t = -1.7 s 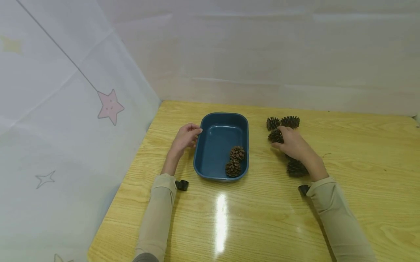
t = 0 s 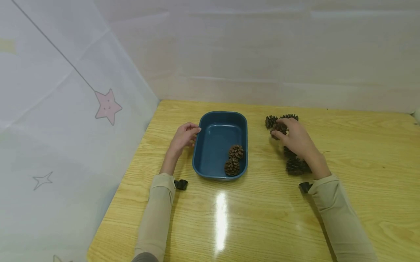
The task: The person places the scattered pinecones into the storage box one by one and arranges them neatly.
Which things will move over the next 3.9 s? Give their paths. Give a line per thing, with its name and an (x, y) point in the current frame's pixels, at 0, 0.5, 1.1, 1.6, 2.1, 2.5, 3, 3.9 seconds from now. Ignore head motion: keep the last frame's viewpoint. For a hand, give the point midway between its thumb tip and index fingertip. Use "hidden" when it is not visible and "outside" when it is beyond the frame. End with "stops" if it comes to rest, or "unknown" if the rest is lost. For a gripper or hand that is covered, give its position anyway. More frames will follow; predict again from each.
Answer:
brown pinecone: (279, 130) (282, 125) (283, 124) (284, 123) (285, 122) (284, 121) (284, 118) (283, 117)
right hand: (269, 127) (271, 123) (271, 123) (272, 122) (273, 119) (271, 120) (272, 118) (271, 116)

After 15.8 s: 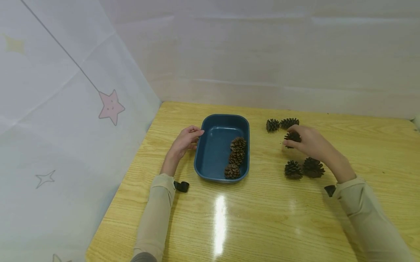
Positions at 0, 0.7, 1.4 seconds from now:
brown pinecone: (293, 139) (293, 134) (289, 127)
right hand: (279, 137) (279, 133) (277, 127)

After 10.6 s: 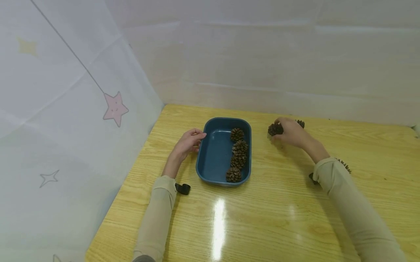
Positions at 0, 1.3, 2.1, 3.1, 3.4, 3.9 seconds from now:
brown pinecone: hidden (284, 126) (286, 125) (284, 122) (279, 122) (271, 123)

